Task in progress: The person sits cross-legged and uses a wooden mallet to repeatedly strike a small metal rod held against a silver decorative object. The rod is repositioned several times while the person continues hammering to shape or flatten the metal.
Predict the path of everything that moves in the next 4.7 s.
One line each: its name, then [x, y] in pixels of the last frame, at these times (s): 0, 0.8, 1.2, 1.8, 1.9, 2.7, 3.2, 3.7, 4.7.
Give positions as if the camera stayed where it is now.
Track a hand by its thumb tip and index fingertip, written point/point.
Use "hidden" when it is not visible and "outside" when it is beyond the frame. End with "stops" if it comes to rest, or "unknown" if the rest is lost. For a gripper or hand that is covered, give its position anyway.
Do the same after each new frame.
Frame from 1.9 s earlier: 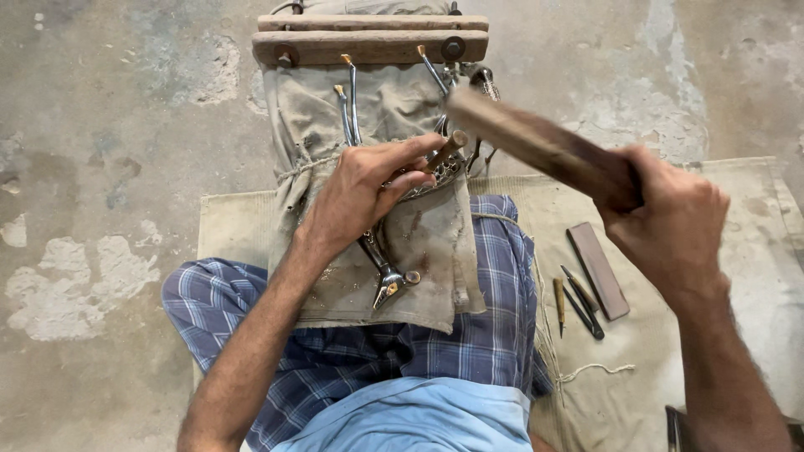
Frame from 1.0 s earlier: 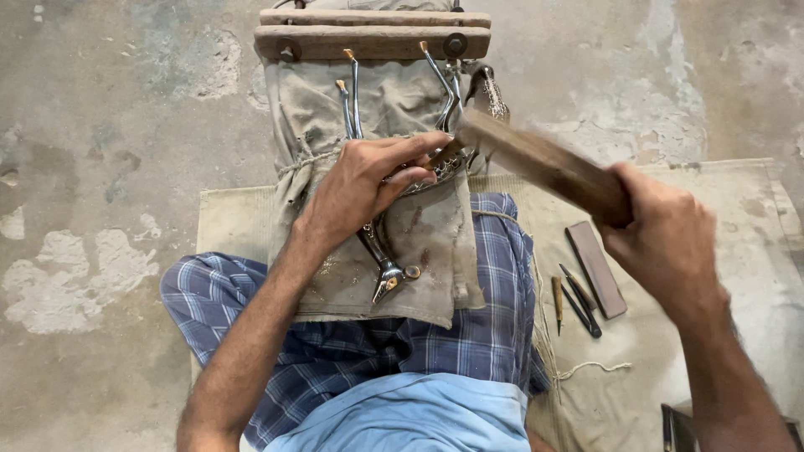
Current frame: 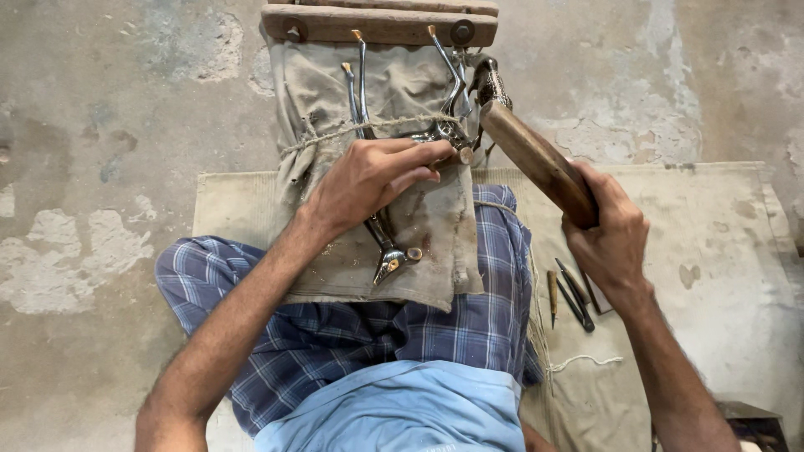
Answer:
wooden mallet: [546, 169] [542, 189] [560, 187] [626, 205] [563, 191] [603, 194] [613, 186] [603, 184] [608, 192]
small metal rod: [452, 158] [474, 159] [476, 164] [478, 164] [476, 165] [476, 164] [476, 164] stops
left hand: [431, 180]/[451, 149] [447, 178]/[476, 149] [442, 175]/[474, 153] [442, 172]/[478, 153] [442, 171]/[477, 153] [441, 171]/[477, 152] [441, 170]/[478, 152] [439, 174]/[473, 150] [437, 174]/[471, 153]
right hand: [571, 210]/[577, 162] [562, 216]/[561, 173] [593, 200]/[603, 190] [588, 210]/[612, 194] [598, 206]/[609, 194] [587, 210]/[605, 202] [595, 213]/[611, 193] stops

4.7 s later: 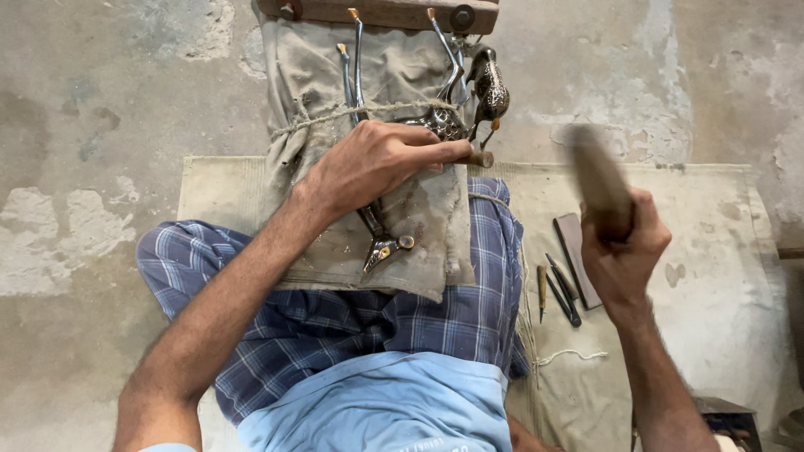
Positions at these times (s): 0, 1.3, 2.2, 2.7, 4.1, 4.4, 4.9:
wooden mallet: [603, 191] [583, 190] [642, 197] [635, 198] [620, 192] [589, 185] [560, 179]
right hand: [591, 207]/[607, 195] [599, 210]/[612, 195] [593, 205]/[614, 195] [600, 206]/[619, 190] [601, 207]/[633, 173] [595, 203]/[612, 173] [594, 202]/[610, 163]

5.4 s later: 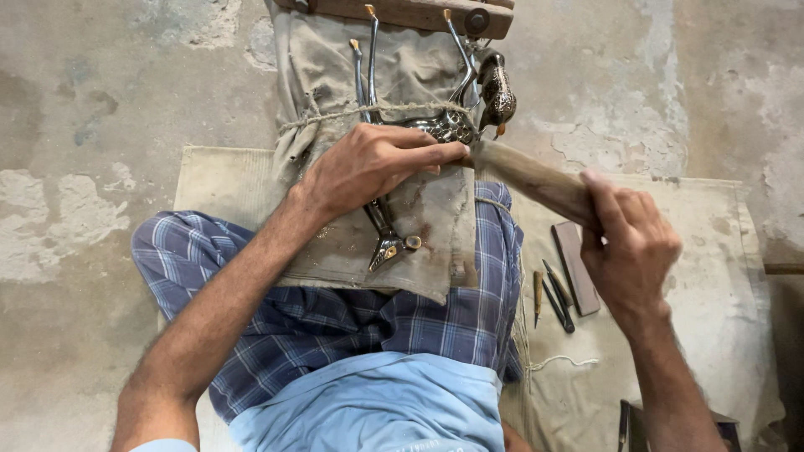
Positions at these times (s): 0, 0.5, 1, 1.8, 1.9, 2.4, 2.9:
wooden mallet: [553, 188] [628, 181] [614, 196] [613, 196] [563, 191] [566, 177] [569, 178]
right hand: [589, 208]/[606, 178] [604, 201]/[626, 173] [600, 209]/[616, 174] [601, 206]/[616, 177] [604, 207]/[620, 175] [607, 203]/[605, 165] [608, 197]/[612, 163]

